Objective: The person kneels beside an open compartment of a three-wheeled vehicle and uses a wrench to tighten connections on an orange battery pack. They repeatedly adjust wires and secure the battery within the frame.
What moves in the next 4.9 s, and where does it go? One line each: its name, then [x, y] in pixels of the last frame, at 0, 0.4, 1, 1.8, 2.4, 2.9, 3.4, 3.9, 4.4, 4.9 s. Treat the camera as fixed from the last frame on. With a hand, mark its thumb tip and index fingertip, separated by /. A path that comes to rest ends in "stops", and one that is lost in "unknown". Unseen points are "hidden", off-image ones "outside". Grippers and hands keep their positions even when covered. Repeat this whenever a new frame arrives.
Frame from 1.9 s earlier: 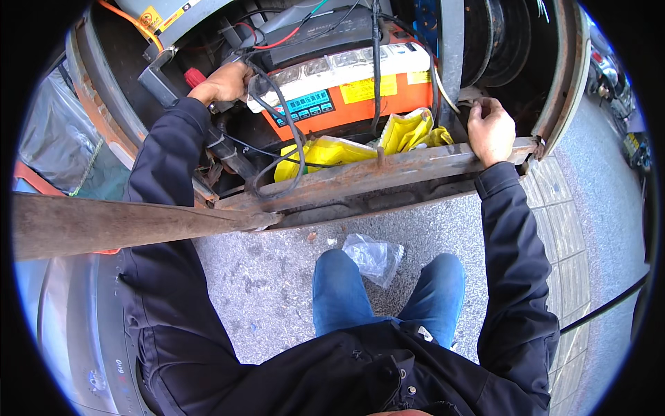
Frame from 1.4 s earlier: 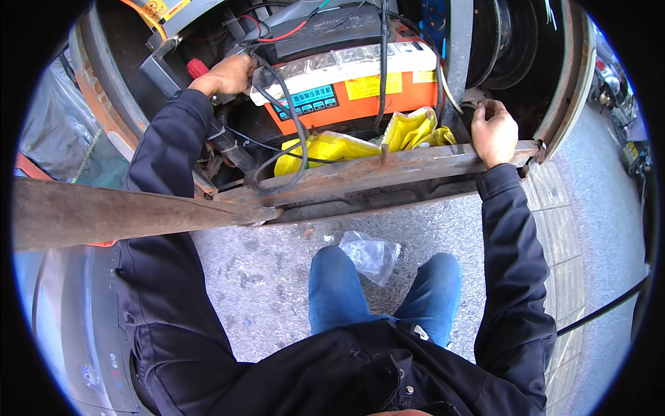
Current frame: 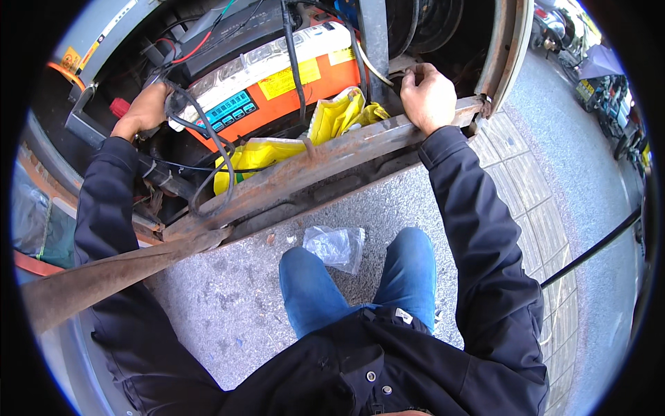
left hand: [167, 111]/[174, 94] [164, 112]/[171, 97] [168, 104]/[174, 85] [151, 109]/[156, 94] [168, 111]/[174, 96] [178, 111]/[178, 100] [179, 114]/[176, 101] [180, 117]/[175, 100] [179, 113]/[181, 95] [175, 112]/[173, 102]
right hand: [410, 71]/[414, 71] [408, 70]/[412, 70] [409, 66]/[412, 64] [378, 316]/[391, 305] [390, 73]/[397, 75] [398, 73]/[405, 74] stops

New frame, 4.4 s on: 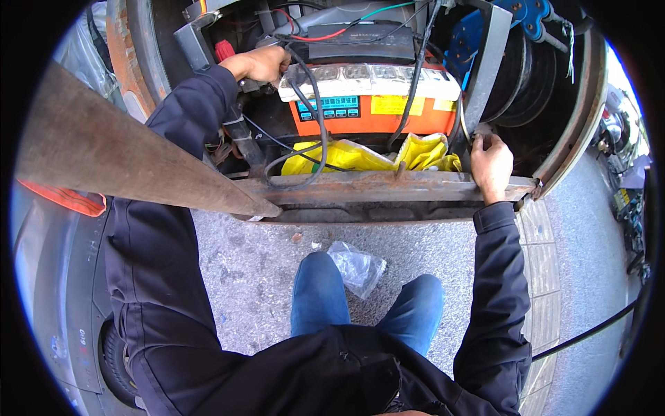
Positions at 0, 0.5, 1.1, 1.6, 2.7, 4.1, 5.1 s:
left hand: [277, 85]/[284, 71] [275, 82]/[277, 72] [275, 84]/[281, 72] [278, 89]/[283, 72] [272, 86]/[277, 74] [276, 75]/[277, 63] [228, 285]/[241, 239]
right hand: [478, 135]/[484, 139] [478, 138]/[483, 141] [477, 139]/[481, 143] [477, 138]/[481, 141] [475, 136]/[480, 140] [474, 138]/[479, 142] [470, 121]/[472, 124]

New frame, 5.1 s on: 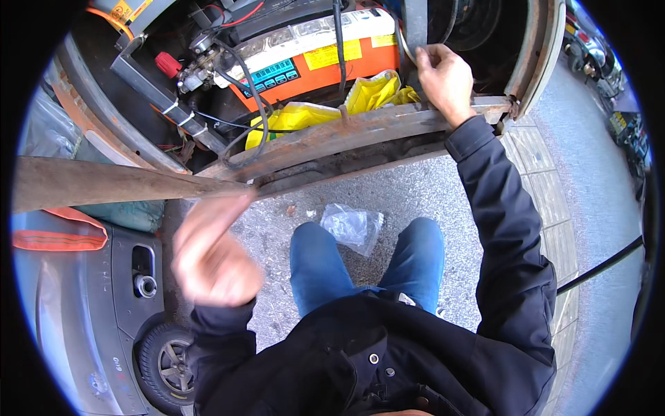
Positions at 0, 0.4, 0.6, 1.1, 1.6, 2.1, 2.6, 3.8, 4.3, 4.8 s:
orange battery-like unit with white top: [308, 57] [307, 59] [310, 56] [307, 57] [314, 59] [316, 58] [318, 56] [314, 50] [307, 43] [310, 37]
left hand: [174, 259]/[177, 217] [297, 33]/[317, 55] [298, 32]/[320, 45] [310, 35]/[319, 42] [298, 73]/[307, 69] [305, 77]/[312, 73] [309, 82]/[318, 77] [285, 62]/[315, 75] [275, 45]/[304, 56] [278, 40]/[304, 52]
right hand: [418, 50]/[423, 54] [362, 32]/[364, 45] [352, 25]/[349, 34] [357, 13]/[350, 21] [364, 60]/[361, 66] [396, 85]/[387, 79] [407, 94]/[402, 94] [372, 66]/[362, 61] [368, 60]/[358, 55] [373, 57]/[362, 55]

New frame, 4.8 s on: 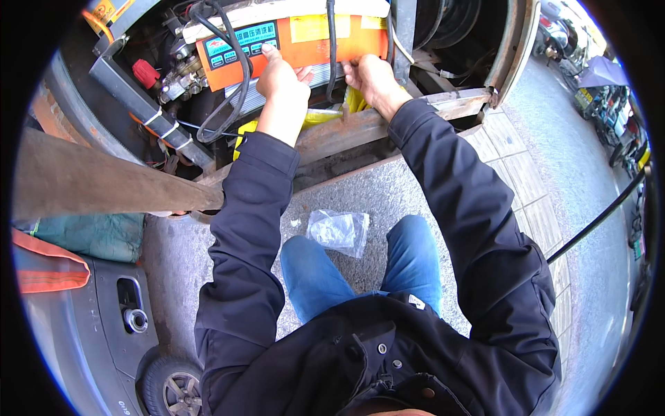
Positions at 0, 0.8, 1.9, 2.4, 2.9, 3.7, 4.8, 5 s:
orange battery-like unit with white top: [293, 40] [272, 34] [283, 43] [295, 43] [290, 44] [285, 47] [299, 42] [299, 39]
left hand: [263, 43]/[287, 56] [256, 44]/[269, 63] [264, 42]/[284, 57] [268, 46]/[284, 56] [266, 43]/[281, 60] [269, 43]/[283, 58] [268, 47]/[288, 56] [269, 47]/[290, 59]
right hand: [355, 58]/[345, 56] [373, 94]/[373, 87] [368, 83]/[372, 83] [380, 72]/[381, 71] [366, 72]/[377, 71] [372, 63]/[378, 68] [363, 57]/[361, 60] [366, 56]/[362, 60]

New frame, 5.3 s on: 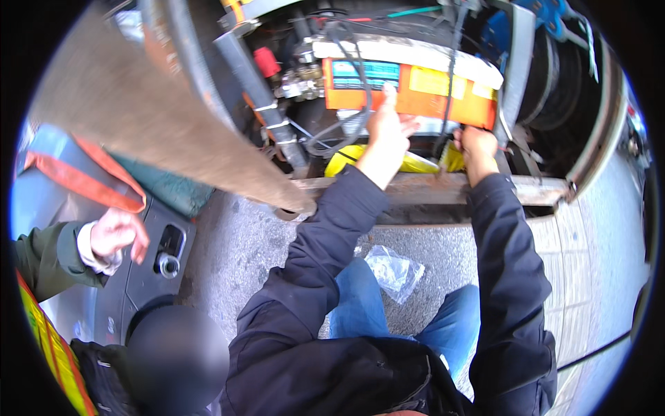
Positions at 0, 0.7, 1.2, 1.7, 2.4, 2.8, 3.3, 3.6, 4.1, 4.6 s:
left hand: [385, 83]/[398, 99] [383, 80]/[392, 100] [381, 82]/[392, 100] [478, 139]/[477, 132] [450, 142]/[457, 125] [456, 147]/[463, 122] [464, 152]/[466, 129] [467, 153]/[467, 131] [472, 154]/[468, 134] [471, 155]/[468, 125]
right hand: [466, 125]/[459, 128] [450, 126]/[451, 137] [445, 125]/[446, 136] [455, 124]/[453, 131] [456, 130]/[461, 135] [459, 128]/[461, 137] [465, 131]/[464, 139] [465, 130]/[465, 140] [466, 127]/[470, 137] [471, 138]/[474, 136]

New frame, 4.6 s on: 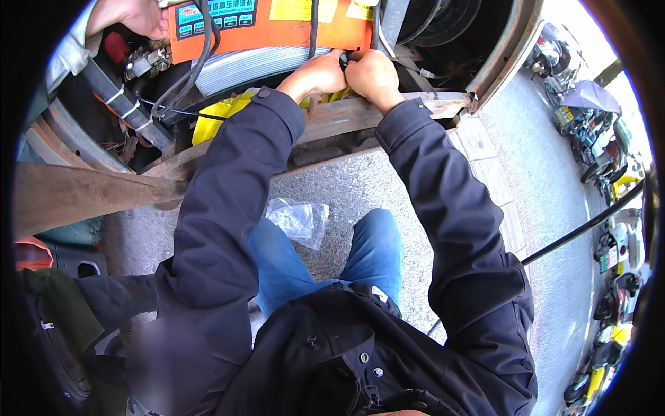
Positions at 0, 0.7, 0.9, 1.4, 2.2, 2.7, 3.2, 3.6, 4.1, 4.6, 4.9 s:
right hand: [346, 63]/[350, 61] [350, 59]/[363, 50] [350, 58]/[362, 50] [348, 59]/[357, 55] [350, 60]/[356, 58] [346, 72]/[350, 74] [340, 68]/[341, 74] [351, 67]/[348, 70] [344, 71]/[345, 75] [339, 67]/[342, 70] [337, 80]/[338, 81]

